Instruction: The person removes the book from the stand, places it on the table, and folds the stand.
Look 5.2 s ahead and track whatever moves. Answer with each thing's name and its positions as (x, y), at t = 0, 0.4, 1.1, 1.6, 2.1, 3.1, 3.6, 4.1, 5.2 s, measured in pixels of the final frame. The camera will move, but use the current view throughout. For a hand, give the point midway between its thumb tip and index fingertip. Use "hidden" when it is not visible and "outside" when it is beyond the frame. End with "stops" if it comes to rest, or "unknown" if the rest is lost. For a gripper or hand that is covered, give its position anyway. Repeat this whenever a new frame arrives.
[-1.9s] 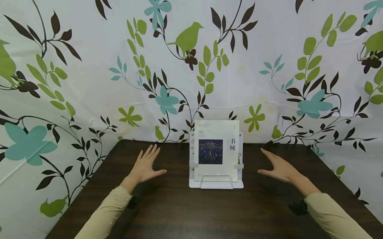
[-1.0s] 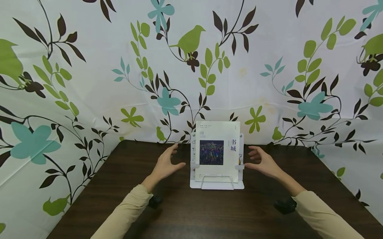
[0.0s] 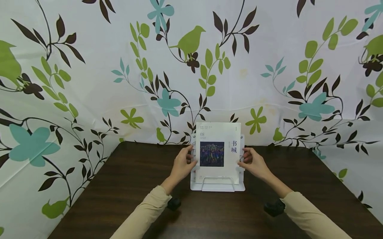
white book with dark cover picture: (218, 153) (218, 153) (218, 153) (218, 153) (218, 154) (218, 153) (217, 151) (219, 144) (225, 139)
left hand: (193, 154) (195, 155) (196, 156) (195, 156) (195, 157) (195, 157) (194, 154) (196, 147) (200, 141)
right hand: (241, 158) (239, 158) (239, 157) (239, 158) (238, 158) (238, 157) (237, 153) (239, 147) (247, 142)

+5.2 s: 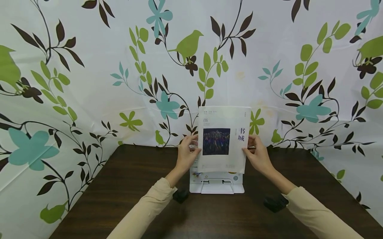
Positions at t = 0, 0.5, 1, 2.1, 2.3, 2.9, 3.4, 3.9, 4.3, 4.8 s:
white book with dark cover picture: (223, 141) (231, 149) (242, 160) (264, 181) (267, 183) (276, 191) (279, 194) stops
left hand: (199, 143) (207, 151) (218, 162) (242, 180) (245, 183) (254, 191) (256, 194) (255, 196) (257, 197) (260, 199)
right hand: (245, 143) (253, 153) (263, 164) (286, 186) (289, 188) (298, 196) (301, 197) (299, 194) (300, 194) unknown

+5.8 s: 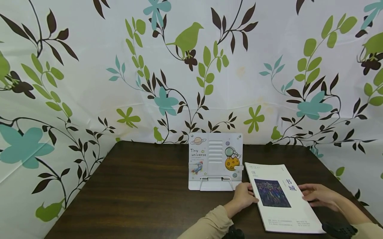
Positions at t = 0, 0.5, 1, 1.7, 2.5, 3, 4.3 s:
left hand: (258, 198) (257, 199) (254, 196) (212, 174) (188, 162) (187, 159) (187, 159)
right hand: (302, 197) (303, 198) (302, 192) (281, 170) (247, 161) (243, 159) (242, 158)

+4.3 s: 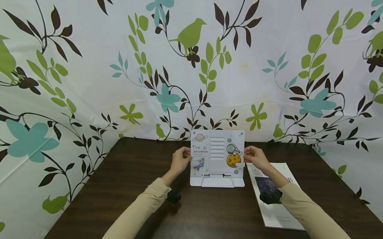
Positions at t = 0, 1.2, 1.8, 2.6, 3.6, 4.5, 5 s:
white folding book stand with space cartoons: (217, 157) (214, 163) (215, 166) (215, 166) (215, 166) (215, 168) (217, 169)
left hand: (189, 155) (189, 170) (194, 178) (189, 151) (190, 155) (195, 161) (203, 168)
right hand: (244, 155) (238, 152) (235, 149) (231, 162) (222, 184) (225, 182) (229, 180)

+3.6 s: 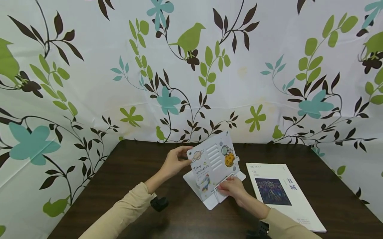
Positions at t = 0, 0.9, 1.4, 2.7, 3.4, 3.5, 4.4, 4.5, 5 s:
white folding book stand with space cartoons: (215, 167) (215, 169) (218, 171) (225, 172) (224, 172) (224, 172) (224, 172) (224, 172) (228, 174)
left hand: (190, 156) (195, 163) (204, 169) (220, 176) (205, 181) (205, 184) (207, 187) stops
right hand: (222, 185) (225, 183) (230, 181) (235, 176) (228, 175) (227, 177) (225, 182) (226, 182) (230, 182)

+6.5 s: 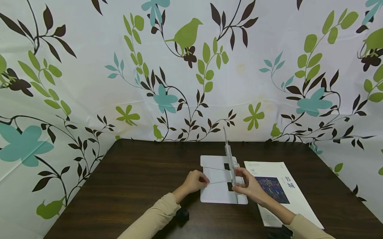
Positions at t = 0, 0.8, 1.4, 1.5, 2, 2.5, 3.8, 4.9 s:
white folding book stand with space cartoons: (228, 171) (218, 170) (215, 170) (214, 170) (213, 172) (212, 174) (211, 177) (213, 177)
left hand: (206, 186) (202, 173) (200, 171) (200, 172) (193, 177) (188, 183) (186, 193) (186, 194)
right hand: (232, 180) (221, 183) (217, 187) (217, 187) (221, 190) (222, 192) (225, 187) (238, 189)

